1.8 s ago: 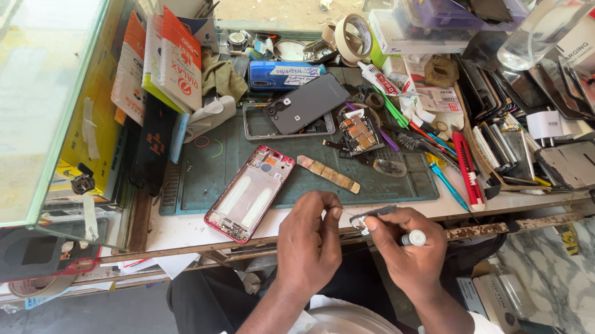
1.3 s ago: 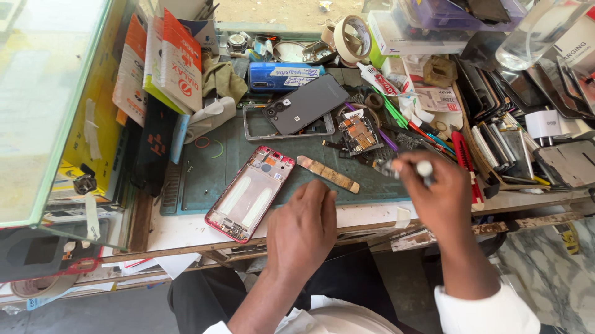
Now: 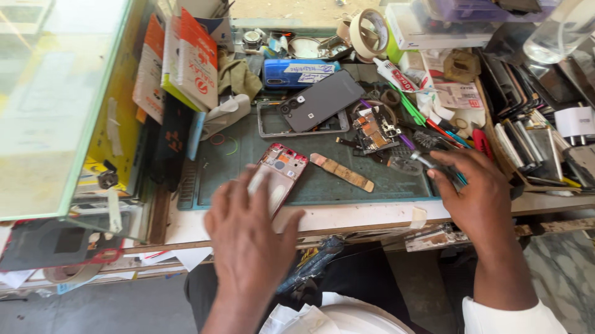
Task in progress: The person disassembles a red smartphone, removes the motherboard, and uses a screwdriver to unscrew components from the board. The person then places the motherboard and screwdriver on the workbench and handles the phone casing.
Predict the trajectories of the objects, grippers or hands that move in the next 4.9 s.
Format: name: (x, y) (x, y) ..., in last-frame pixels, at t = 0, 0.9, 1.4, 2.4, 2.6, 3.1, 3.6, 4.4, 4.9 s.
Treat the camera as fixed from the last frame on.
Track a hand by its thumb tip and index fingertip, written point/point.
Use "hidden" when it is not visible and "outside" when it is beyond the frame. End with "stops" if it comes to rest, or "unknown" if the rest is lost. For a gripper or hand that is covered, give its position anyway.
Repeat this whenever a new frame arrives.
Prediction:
red smartphone casing: (276, 178) (295, 198) (299, 189) (295, 214) (297, 213) (299, 206) (304, 212) (300, 205) (293, 184)
left hand: (298, 217)/(267, 176) (266, 218)/(270, 190) (268, 198)/(268, 178) (260, 224)/(269, 199) (268, 222)/(275, 207) (266, 221)/(274, 206) (274, 223)/(277, 212) (283, 212)/(280, 197) (276, 188)/(279, 181)
right hand: (430, 172)/(436, 152) (337, 195)/(338, 178) (337, 193)/(342, 173) (327, 213)/(325, 201) (333, 207)/(331, 199) (330, 200)/(331, 193) (322, 213)/(327, 202) (310, 214)/(314, 198) (304, 189)/(303, 174)

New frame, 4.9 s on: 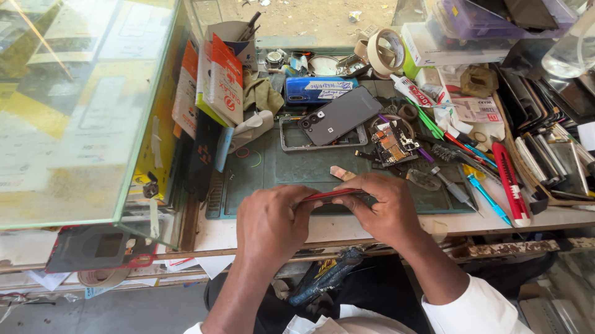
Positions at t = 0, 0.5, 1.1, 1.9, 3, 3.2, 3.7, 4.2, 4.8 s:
red smartphone casing: (327, 196) (323, 202) (310, 203) (311, 194) (312, 194) (310, 202) (321, 199) (232, 150) (45, 137)
left hand: (312, 199)/(315, 193) (307, 209)/(312, 191) (274, 214)/(279, 206) (274, 202)/(271, 183) (282, 197)/(272, 171) (272, 206)/(267, 183) (273, 207)/(268, 195) (142, 171)/(141, 157) outside
right hand: (336, 200)/(336, 187) (339, 205)/(336, 191) (337, 203)/(338, 179) (354, 197)/(359, 183) (347, 212)/(360, 196) (352, 219)/(356, 212) (367, 211)/(369, 204) (374, 209)/(379, 191) (367, 209)/(369, 200)

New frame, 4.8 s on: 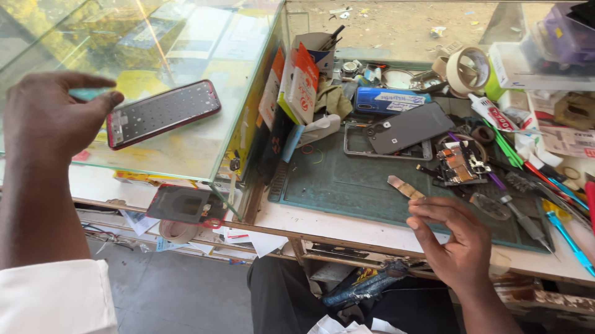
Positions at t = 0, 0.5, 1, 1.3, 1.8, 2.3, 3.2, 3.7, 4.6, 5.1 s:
red smartphone casing: (164, 113) (172, 105) (168, 104) (170, 105) (153, 86) (159, 97) (161, 104) (162, 107) (165, 96) (363, 265)
left hand: (119, 95)/(111, 82) (165, 107)/(167, 104) (171, 131)/(155, 80) (169, 126)/(170, 90) (134, 61)/(150, 52) (151, 86)/(151, 68) (160, 107)/(161, 84) (165, 131)/(159, 93) (166, 129)/(167, 77) (356, 298)/(356, 229)
right hand: (411, 220)/(414, 210) (403, 221)/(407, 210) (402, 224)/(404, 216) (401, 226)/(405, 218) (399, 229)/(403, 220) (396, 228)/(399, 219) (391, 228)/(396, 218) (391, 231)/(396, 221) (391, 232)/(396, 222) (408, 268)/(431, 227)

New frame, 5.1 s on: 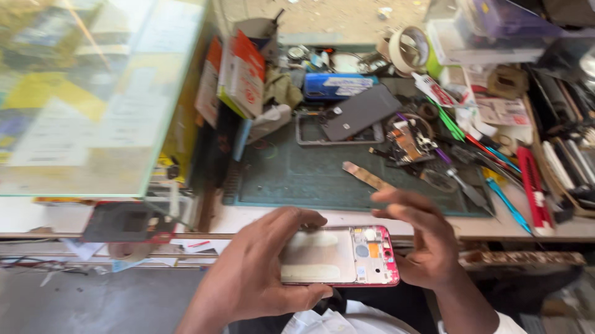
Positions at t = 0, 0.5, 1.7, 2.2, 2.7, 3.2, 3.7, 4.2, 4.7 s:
red smartphone casing: (330, 256) (334, 256) (343, 252) (340, 276) (340, 277) (340, 276) (342, 278) (342, 272) (341, 263)
left hand: (327, 291)/(319, 220) (322, 274)/(332, 244) (326, 262)/(330, 242) (300, 284)/(318, 272) (307, 283)/(319, 276) (302, 284)/(319, 273) (317, 282)/(324, 272) (317, 285)/(306, 237) (323, 268)/(322, 253)
right hand: (374, 251)/(391, 208) (354, 263)/(361, 248) (371, 251)/(365, 237) (375, 275)/(382, 262) (374, 278)/(384, 268) (379, 277)/(385, 267) (354, 286)/(349, 264) (364, 280)/(363, 264) (357, 267)/(358, 246)

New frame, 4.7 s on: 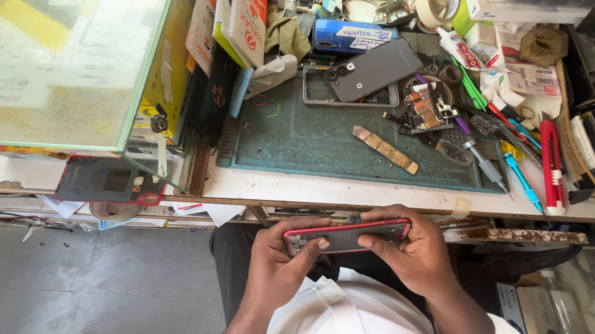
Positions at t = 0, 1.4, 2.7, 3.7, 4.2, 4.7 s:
red smartphone casing: (347, 238) (344, 245) (344, 243) (345, 244) (346, 251) (345, 242)
left hand: (327, 242)/(326, 226) (324, 240)/(321, 226) (313, 235)/(315, 225) (320, 239)/(314, 226) (329, 259)/(321, 237) (309, 249)/(281, 197)
right hand: (364, 242)/(366, 219) (370, 248)/(368, 217) (408, 221)/(390, 207) (401, 256)/(394, 216) (386, 254)/(394, 245) (379, 260)/(387, 260)

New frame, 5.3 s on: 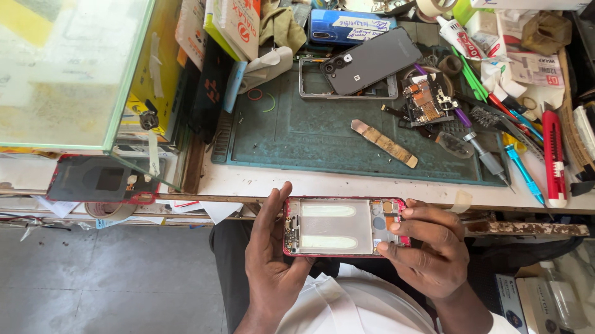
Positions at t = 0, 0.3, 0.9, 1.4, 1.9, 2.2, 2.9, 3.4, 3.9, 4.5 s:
red smartphone casing: (345, 227) (342, 226) (326, 233) (317, 237) (329, 247) (329, 262) (274, 282) (270, 273) (312, 166) (305, 139)
left hand: (307, 248)/(273, 189) (312, 245)/(274, 188) (294, 230)/(257, 186) (286, 230)/(254, 186) (292, 261)/(279, 209) (312, 296)/(297, 260) (250, 288)/(248, 283) (248, 281)/(244, 275) (292, 169)/(275, 141) (285, 132)/(262, 106)
right hand: (373, 248)/(382, 251) (371, 249)/(382, 251) (361, 255)/(374, 242) (363, 269)/(362, 257) (372, 268)/(379, 256) (373, 276)/(380, 257) (315, 274)/(311, 265) (311, 267)/(308, 259) (347, 169)/(352, 129) (352, 130)/(355, 109)

